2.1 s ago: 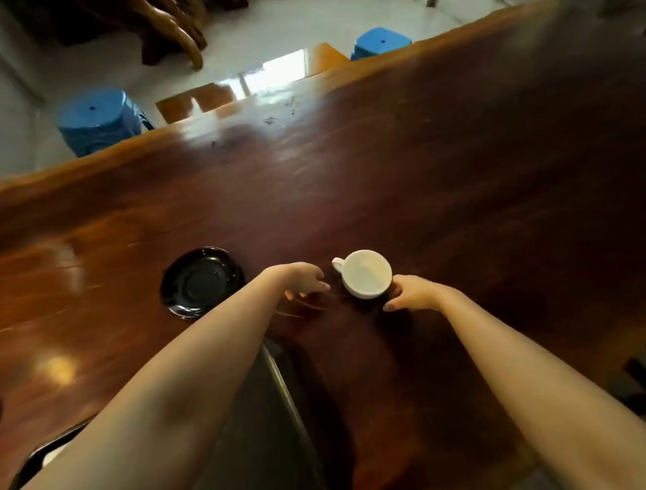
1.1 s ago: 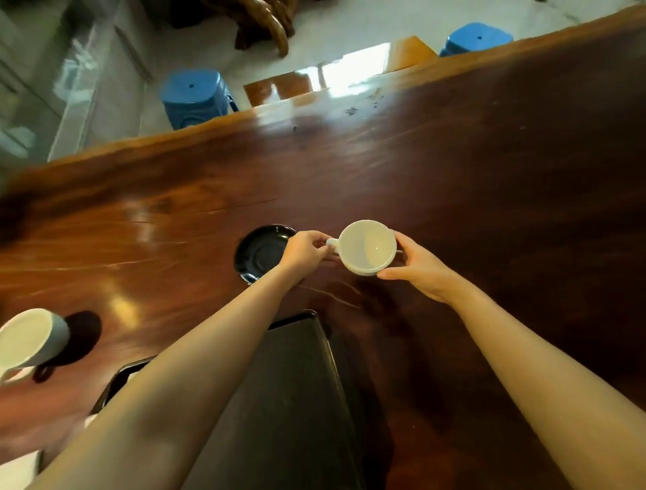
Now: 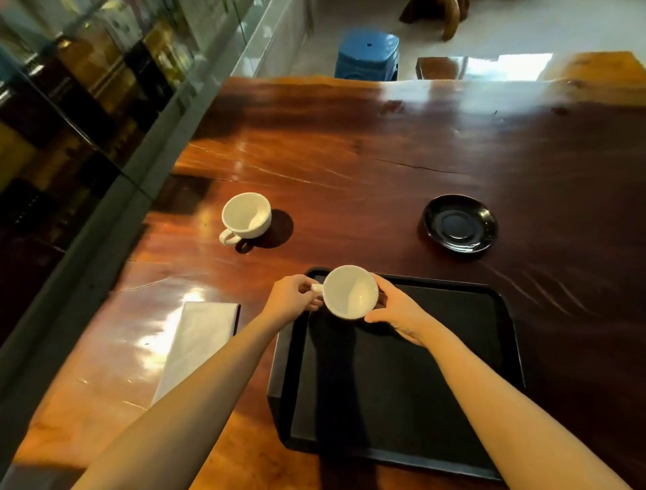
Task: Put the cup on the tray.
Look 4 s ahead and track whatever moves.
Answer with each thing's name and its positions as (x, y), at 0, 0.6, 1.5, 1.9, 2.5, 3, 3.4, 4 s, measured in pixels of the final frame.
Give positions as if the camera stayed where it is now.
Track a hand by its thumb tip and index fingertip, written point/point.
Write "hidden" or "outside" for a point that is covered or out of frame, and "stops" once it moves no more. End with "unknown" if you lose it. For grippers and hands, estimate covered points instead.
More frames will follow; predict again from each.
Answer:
large white cup: (247, 216) (247, 216) (247, 216) (247, 216) (247, 216) (247, 211) (258, 202) (392, 179)
left hand: (317, 290)/(316, 287) (316, 294)/(318, 290) (263, 236)/(266, 237) unknown
right hand: (366, 323)/(359, 276) (364, 329)/(359, 283) (350, 240)/(353, 232) (287, 232)/(296, 225) (270, 236)/(272, 215) (265, 231)/(259, 203) (272, 225)/(273, 188) (396, 220)/(412, 154)

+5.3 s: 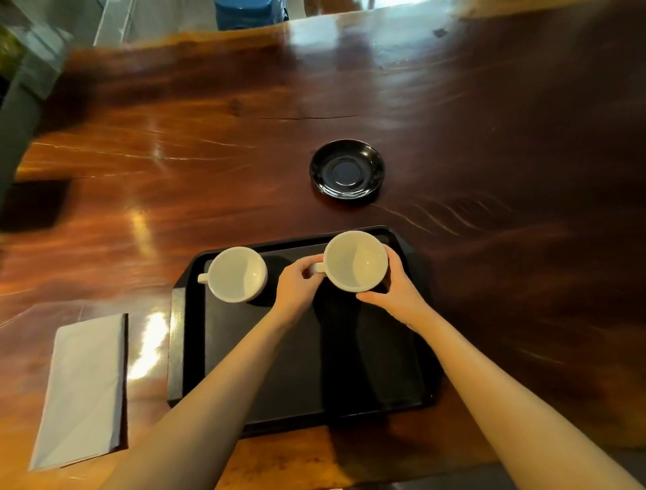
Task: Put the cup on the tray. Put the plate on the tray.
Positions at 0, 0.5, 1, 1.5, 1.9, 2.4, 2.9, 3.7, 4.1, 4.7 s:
black saucer plate: (347, 170) (347, 170) (347, 170) (347, 170) (347, 170) (349, 168) (344, 145) (263, 252) (252, 352) (261, 363)
left hand: (324, 271)/(325, 255) (320, 277)/(325, 254) (314, 199)/(314, 197) (321, 174)/(314, 183) (320, 170)/(312, 181) (318, 173)/(320, 172) (307, 155)/(305, 156) (203, 272)/(209, 269) (204, 367)/(206, 365) (216, 380)/(218, 385)
right hand: (357, 296)/(375, 243) (366, 297)/(381, 242) (403, 232)/(395, 216) (388, 177)/(385, 171) (378, 164)/(373, 159) (381, 165)/(378, 148) (385, 141)/(379, 123) (319, 240)/(311, 214) (294, 344)/(296, 316) (302, 351)/(299, 327)

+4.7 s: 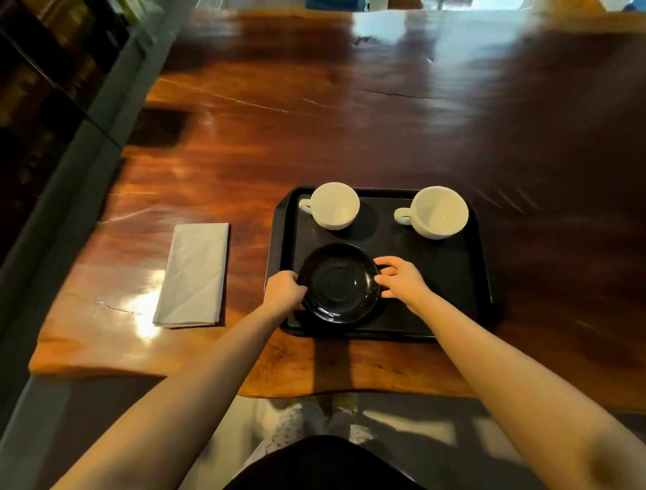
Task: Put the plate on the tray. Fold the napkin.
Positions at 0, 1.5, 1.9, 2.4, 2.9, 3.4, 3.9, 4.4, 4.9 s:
black saucer plate: (339, 284) (345, 270) stops
white cloth napkin: (194, 275) (191, 274) (190, 275) (167, 278) (160, 276) (157, 276) (156, 276) (157, 277) (162, 271)
left hand: (301, 288)/(305, 291) (177, 294)/(167, 275) (168, 307)/(159, 297) (135, 294)/(135, 293) (112, 325)/(108, 321) (131, 326)/(114, 324) (138, 320)/(124, 319) (126, 318)/(122, 316) (118, 309)/(107, 299)
right hand: (376, 280)/(374, 262) (191, 272)/(188, 256) (204, 241)/(206, 221) (203, 242)/(214, 229) (154, 328)/(147, 317) (145, 330)/(143, 317) (143, 319)/(146, 318) (148, 331)/(152, 325) (139, 308)/(132, 286)

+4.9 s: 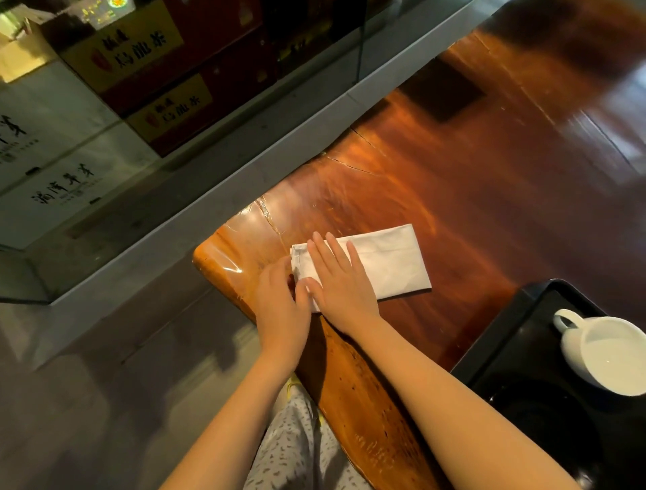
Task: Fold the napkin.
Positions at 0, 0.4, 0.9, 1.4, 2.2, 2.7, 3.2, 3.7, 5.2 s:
white cloth napkin: (363, 266) (361, 266) (360, 267) (355, 267) (362, 264) (362, 262) (321, 268) stops
left hand: (302, 271)/(298, 252) (308, 282)/(303, 252) (342, 258)/(329, 231) (335, 254)/(318, 225) (339, 255)/(324, 224) (357, 269)/(351, 242) (294, 276)/(281, 247) (291, 270)/(282, 245) (313, 253)/(309, 224)
right hand: (310, 275)/(314, 244) (328, 270)/(326, 239) (377, 253)/(385, 225) (374, 256)/(384, 226) (411, 244)/(413, 246) (387, 266)/(389, 249) (335, 277)/(338, 247) (303, 285)/(302, 256) (316, 266)/(329, 231)

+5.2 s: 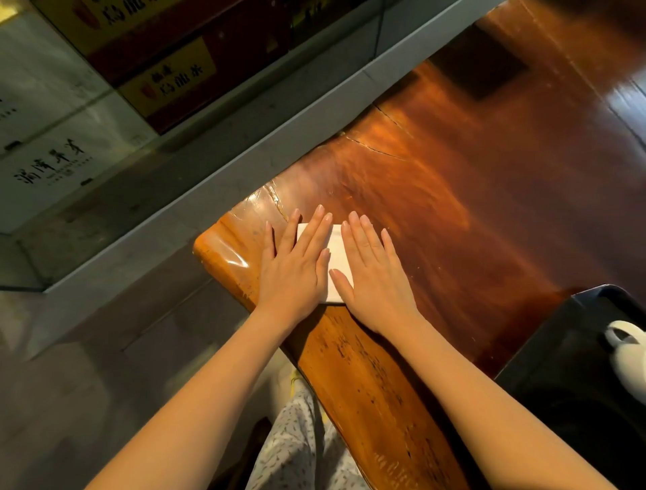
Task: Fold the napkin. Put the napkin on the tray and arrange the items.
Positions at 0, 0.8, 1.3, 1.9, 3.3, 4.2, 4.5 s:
white cloth napkin: (336, 263) (335, 272) (370, 252) (373, 278) (594, 436) outside outside
left hand: (330, 248)/(326, 214) (358, 237)/(340, 221) (368, 216)/(351, 225) (364, 222)/(352, 255) (606, 374)/(569, 380) outside outside
right hand: (333, 262)/(347, 223) (345, 288)/(361, 240) (389, 230)/(401, 232) (415, 261)/(412, 267) outside/(633, 443) outside outside

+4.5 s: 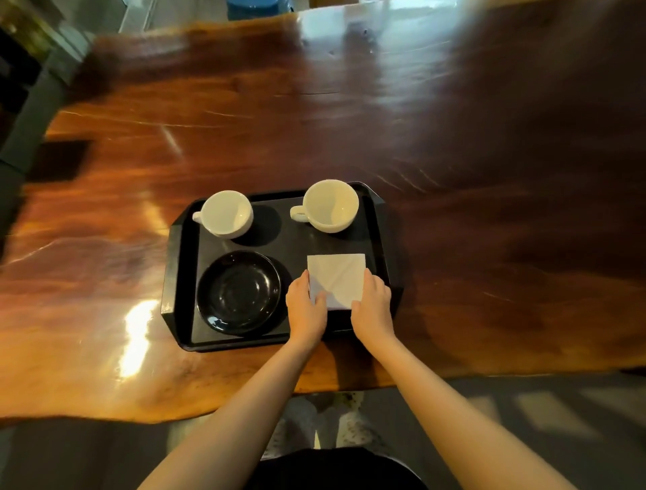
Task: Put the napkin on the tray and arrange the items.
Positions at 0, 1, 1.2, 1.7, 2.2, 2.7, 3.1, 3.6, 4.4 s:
small white cup: (226, 214) (226, 214) (226, 214) (226, 214) (226, 214) (226, 214) (226, 214) (226, 214) (249, 209)
left hand: (322, 289)/(304, 269) (288, 229)/(285, 206) (282, 228)/(279, 204) (317, 291)/(305, 262) (308, 291)/(294, 260) (203, 296)/(201, 270) (202, 297)/(210, 268) (186, 226)/(184, 211) (213, 230)/(212, 208)
right hand: (357, 296)/(366, 266) (332, 226)/(347, 191) (323, 224)/(338, 190) (330, 291)/(355, 247) (319, 289)/(346, 248) (273, 266)/(273, 250) (282, 266)/(278, 257) (244, 243)/(247, 219) (266, 234)/(270, 210)

